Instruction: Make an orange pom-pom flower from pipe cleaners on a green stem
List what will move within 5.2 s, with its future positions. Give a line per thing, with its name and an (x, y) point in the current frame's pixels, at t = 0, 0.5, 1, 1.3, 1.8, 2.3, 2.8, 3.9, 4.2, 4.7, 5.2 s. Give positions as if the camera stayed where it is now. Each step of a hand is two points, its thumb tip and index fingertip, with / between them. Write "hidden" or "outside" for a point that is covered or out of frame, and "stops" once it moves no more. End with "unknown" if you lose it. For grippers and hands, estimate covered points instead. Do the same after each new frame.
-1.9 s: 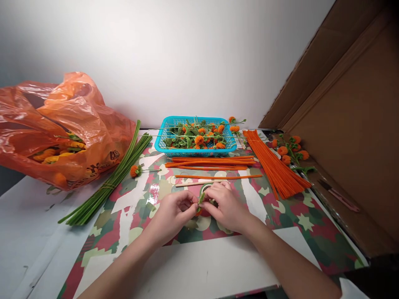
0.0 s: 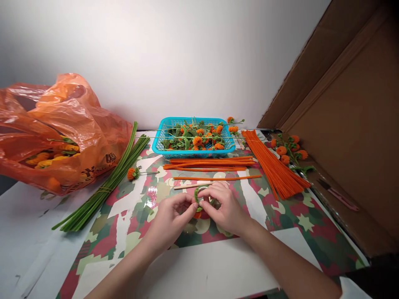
orange pom-pom flower with green stem: (198, 208) (196, 217) (193, 218) (195, 206) (194, 206) (194, 217) (193, 207) (199, 225) (200, 211) (200, 216) (193, 219)
left hand: (199, 203)/(199, 210) (200, 206)/(195, 215) (198, 203)/(197, 214) (200, 212)/(198, 201) (200, 206)/(198, 210) (199, 207)/(194, 217) (201, 207)/(200, 202) (203, 216)/(197, 223) (196, 199)/(199, 203) (199, 208)/(198, 219) (197, 202)/(196, 216)
right hand: (201, 201)/(198, 204) (197, 208)/(194, 209) (198, 211)/(199, 213) (202, 202)/(200, 204) (198, 204)/(202, 207) (198, 207)/(198, 208) (201, 203)/(202, 206) (201, 212)/(200, 216) (202, 202)/(202, 207) (199, 206)/(199, 212) (201, 205)/(200, 212)

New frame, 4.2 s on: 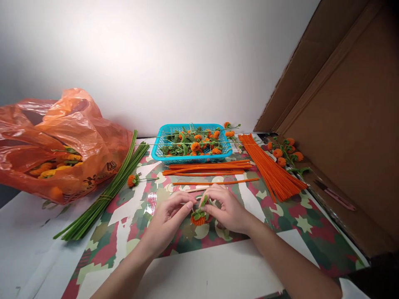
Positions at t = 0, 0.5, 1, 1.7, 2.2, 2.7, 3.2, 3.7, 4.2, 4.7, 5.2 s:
orange pom-pom flower with green stem: (199, 216) (199, 220) (192, 223) (192, 233) (191, 214) (195, 228) (202, 214) (192, 238) (190, 208) (191, 227) (189, 209)
left hand: (194, 203)/(198, 208) (198, 213)/(197, 223) (195, 206)/(195, 221) (200, 222)/(196, 234) (196, 215)/(196, 215) (197, 219)/(192, 228) (200, 209)/(203, 212) (198, 226)/(193, 229) (200, 206)/(200, 204) (199, 214)/(195, 224) (197, 205)/(198, 211)
right hand: (200, 207)/(201, 212) (198, 210)/(198, 217) (200, 210)/(199, 217) (196, 218)/(196, 220) (199, 207)/(200, 215) (196, 217)/(203, 221) (198, 204)/(198, 210) (196, 218)/(192, 215) (201, 197)/(200, 204) (196, 208)/(198, 211) (199, 200)/(199, 204)

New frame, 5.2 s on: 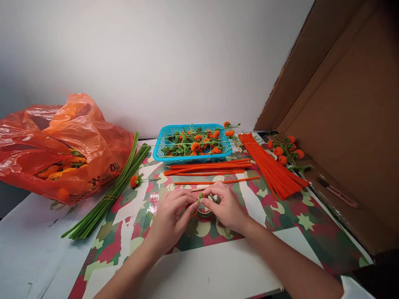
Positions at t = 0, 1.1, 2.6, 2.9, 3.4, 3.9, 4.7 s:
orange pom-pom flower with green stem: (190, 208) (193, 231) (188, 213) (184, 212) (191, 222) (191, 218) (190, 211)
left hand: (197, 204)/(199, 210) (202, 216)/(197, 229) (201, 210)/(200, 206) (195, 207)/(196, 213) (201, 209)/(202, 217) (195, 204)/(198, 207) (196, 204)/(199, 205)
right hand: (200, 199)/(200, 203) (200, 211)/(198, 213) (199, 202)/(201, 204) (199, 201)/(199, 204) (201, 205)/(202, 209) (199, 200)/(201, 206) (202, 201)/(203, 206)

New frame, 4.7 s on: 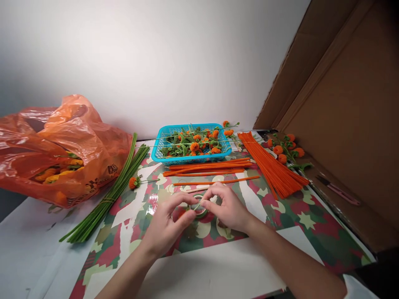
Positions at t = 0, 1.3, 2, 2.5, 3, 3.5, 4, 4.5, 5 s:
orange pom-pom flower with green stem: (190, 213) hidden (180, 218) (184, 234) (182, 233) (166, 216) (150, 199) (135, 182) (187, 192)
left hand: (195, 206)/(198, 206) (196, 206)/(198, 204) (199, 212)/(197, 217) (199, 213)/(196, 225) (194, 211)/(192, 227) (189, 206)/(187, 214) (189, 194)/(187, 202) (174, 178)/(177, 188) (180, 176)/(180, 179)
right hand: (201, 202)/(202, 206) (201, 200)/(202, 208) (198, 207)/(199, 211) (197, 209)/(197, 214) (198, 209)/(200, 216) (198, 206)/(203, 218) (197, 196)/(199, 210) (196, 195)/(195, 208) (198, 198)/(192, 182)

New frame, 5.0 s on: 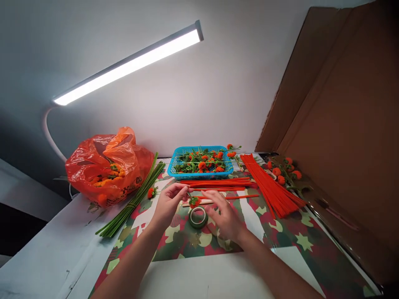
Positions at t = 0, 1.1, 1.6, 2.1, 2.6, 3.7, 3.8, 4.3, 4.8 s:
orange pom-pom flower with green stem: (194, 202) (202, 210) (203, 209) (202, 205) (205, 210) (205, 208) (205, 207) (205, 206) (203, 209)
left hand: (190, 187)/(189, 191) (196, 213)/(197, 219) (198, 212)/(199, 219) (185, 197)/(199, 213) (203, 208)/(204, 202) (202, 210)/(206, 202) (201, 211)/(207, 203) (202, 209)/(205, 200) (205, 206)/(206, 201)
right hand: (203, 207)/(199, 194) (203, 218)/(198, 203) (203, 216)/(202, 204) (206, 205)/(202, 198) (209, 204)/(202, 203) (207, 207)/(207, 211) (206, 207)/(208, 211) (209, 205)/(208, 210) (208, 211)/(210, 219)

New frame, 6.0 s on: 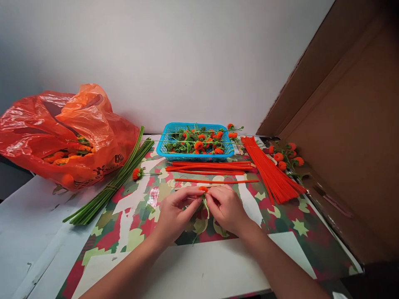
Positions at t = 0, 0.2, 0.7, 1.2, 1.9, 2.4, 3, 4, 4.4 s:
orange pom-pom flower with green stem: (203, 192) (203, 192) (201, 197) (202, 198) (200, 199) (200, 202) (201, 201) (200, 192) (201, 193)
left hand: (202, 199)/(205, 195) (202, 199)/(206, 197) (200, 190)/(202, 187) (204, 197)/(207, 191) (202, 193)/(207, 188) (201, 195)/(203, 195) (202, 195)/(203, 195) (199, 193)/(201, 183) (201, 195)/(204, 186)
right hand: (207, 195)/(213, 207) (207, 196)/(215, 209) (208, 189)/(204, 189) (207, 194)/(207, 199) (207, 194)/(202, 194) (207, 198)/(203, 200) (208, 198)/(203, 201) (207, 195)/(204, 193) (208, 194)/(205, 196)

